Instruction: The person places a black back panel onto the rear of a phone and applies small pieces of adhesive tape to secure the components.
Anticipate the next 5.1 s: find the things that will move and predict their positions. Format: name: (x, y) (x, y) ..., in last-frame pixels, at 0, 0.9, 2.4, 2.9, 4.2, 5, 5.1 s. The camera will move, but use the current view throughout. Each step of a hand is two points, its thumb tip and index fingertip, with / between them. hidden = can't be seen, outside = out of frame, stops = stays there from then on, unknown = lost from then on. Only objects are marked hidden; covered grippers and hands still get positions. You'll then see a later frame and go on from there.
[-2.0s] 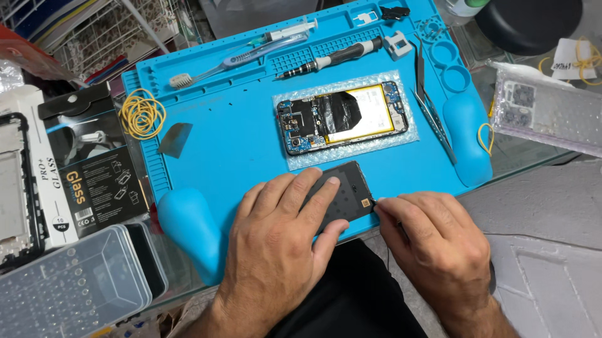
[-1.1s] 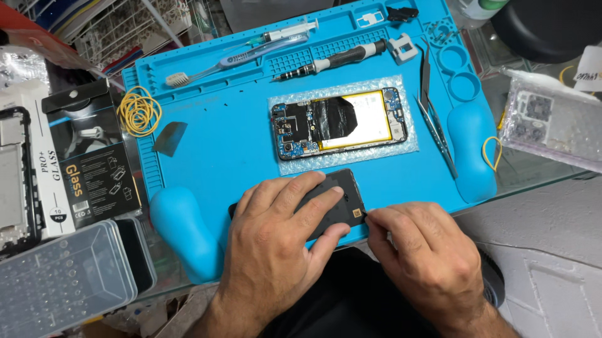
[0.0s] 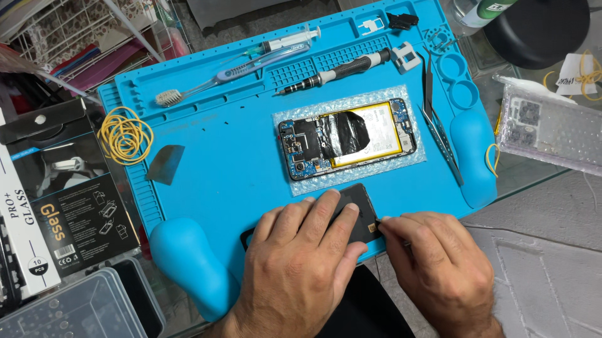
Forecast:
black phone back panel: (312, 231) (321, 232) (329, 231) (334, 233) (326, 236) (320, 236) (319, 236)
small metal screwdriver bit: (378, 221) (393, 258) hidden (413, 252) (392, 216) (388, 218) (387, 216)
left hand: (364, 246)/(353, 208) (375, 217)/(372, 232) (368, 201)/(366, 196) (381, 233)/(379, 235) (375, 249)/(372, 219) (371, 248)/(367, 217) (373, 244)/(365, 217)
right hand: (384, 224)/(389, 222) (399, 260)/(406, 257) (410, 244)/(414, 250) (425, 247)/(430, 251) (402, 218)/(400, 217) (397, 217)/(399, 221) (395, 215)/(396, 220)

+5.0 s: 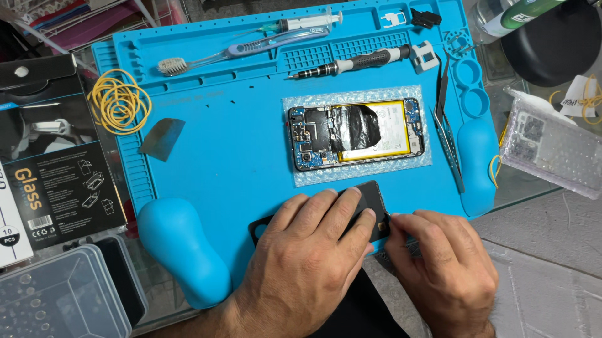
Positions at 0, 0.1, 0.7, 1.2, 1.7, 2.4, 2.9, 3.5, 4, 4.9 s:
small metal screwdriver bit: (388, 216) (388, 215) (389, 212) (389, 214) (387, 211) (388, 211) (390, 210) (389, 212) (394, 241) hidden
left hand: (371, 245)/(371, 213) (373, 241)/(370, 213) (372, 245)/(371, 212) (373, 244)/(369, 212) (375, 243)/(372, 211) (374, 243)/(371, 212) (373, 241)/(373, 212) (375, 242)/(371, 212) (378, 239)/(373, 215) (390, 202)/(385, 211)
right hand: (397, 216)/(400, 220) (395, 214)/(397, 219) (397, 212)/(399, 216) (398, 212)/(400, 218) (396, 211)/(396, 216) (395, 211)/(398, 218) (398, 208)/(400, 214) (396, 212)/(399, 217) (400, 247)/(405, 251) (411, 247)/(414, 248)

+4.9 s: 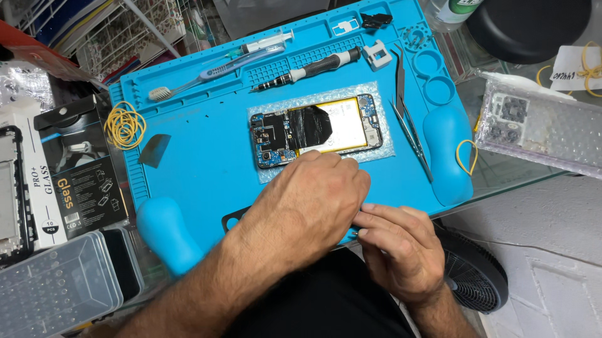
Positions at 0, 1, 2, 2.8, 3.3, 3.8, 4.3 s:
small metal screwdriver bit: hidden (405, 205) (342, 204) (345, 206) (345, 204) stops
left hand: (348, 195)/(345, 204) (403, 307)/(386, 314) (328, 232)/(322, 200) stops
right hand: (365, 236)/(366, 237) (412, 206)/(420, 199) (349, 208)/(350, 208) (351, 209)/(353, 209) (351, 206)/(351, 206) (349, 201)/(348, 203) (351, 200)/(350, 203)

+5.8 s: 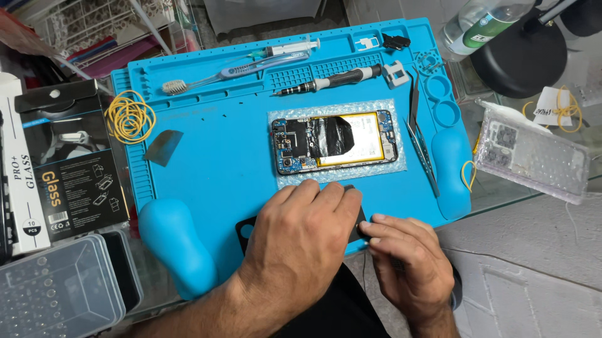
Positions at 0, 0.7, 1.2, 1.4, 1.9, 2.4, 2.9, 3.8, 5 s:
small metal screwdriver bit: hidden hidden hidden hidden (408, 219) (403, 216) (405, 217) (387, 196) (386, 192)
left hand: (336, 205)/(341, 221) (366, 203)/(361, 215) (357, 205)/(353, 193) (348, 196)/(352, 191) (381, 290)/(365, 310) (329, 269)/(308, 202) (325, 262)/(299, 207) (273, 318)/(274, 331) (292, 261)/(260, 220)
right hand: (374, 244)/(376, 246) (376, 241)/(382, 245) (375, 241)/(382, 242) (378, 241)/(383, 242) (415, 222)/(420, 220) (411, 217)/(410, 214) (413, 220)/(413, 215) (399, 200)/(390, 192) (398, 197)/(394, 188)

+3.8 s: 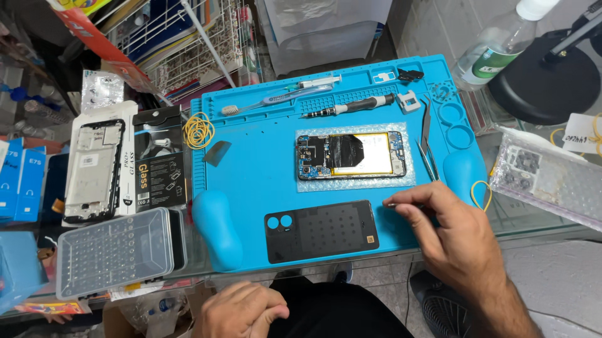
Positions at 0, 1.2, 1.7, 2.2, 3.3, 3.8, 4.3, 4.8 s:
black phone back panel: (321, 231) (321, 227) (323, 225) (318, 228) (306, 227) stops
small metal screwdriver bit: (392, 205) (390, 200) hidden hidden (366, 221) (369, 211) stops
left hand: (281, 300)/(281, 313) (302, 252)/(280, 214) (310, 191)/(298, 194) (295, 251)/(276, 204) (281, 255)/(260, 234) (275, 243)/(255, 223) (272, 238)/(253, 242) (274, 239)/(260, 230)
right hand: (403, 209)/(395, 202) (401, 206)/(397, 197) (377, 245)/(372, 239) (388, 246)/(384, 243) (375, 220)/(374, 216) (378, 212)/(378, 209) (376, 212)/(373, 211) (375, 210)/(368, 202)

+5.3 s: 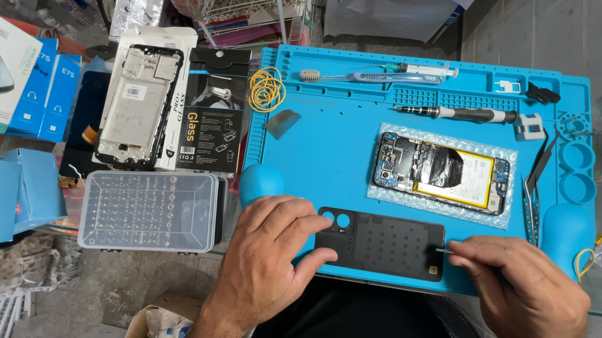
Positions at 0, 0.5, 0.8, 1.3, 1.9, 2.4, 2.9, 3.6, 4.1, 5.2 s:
black phone back panel: (379, 243) (361, 242) (354, 241) (352, 240) (351, 240) (350, 239) (348, 241) (346, 241) (349, 240) (374, 241)
small metal screwdriver bit: (443, 251) (345, 227) (333, 227) (329, 227) (328, 226) (325, 227) (327, 229) (330, 229) (330, 227) (380, 228)
left hand: (338, 255)/(326, 223) (333, 251)/(321, 226) (331, 254)/(316, 224) (329, 253)/(314, 223) (329, 254)/(312, 223) (327, 250)/(311, 224) (328, 254)/(312, 219) (327, 253)/(313, 219) (327, 252)/(313, 218) (338, 249)/(333, 233)
right hand: (453, 252)/(457, 246) (356, 228)/(354, 223) (343, 228)/(343, 221) (342, 231)/(337, 225) (344, 229)/(335, 225) (338, 230)/(331, 223) (344, 239)/(334, 226) (343, 231)/(339, 225) (340, 232)/(337, 223) (391, 228)/(390, 228)

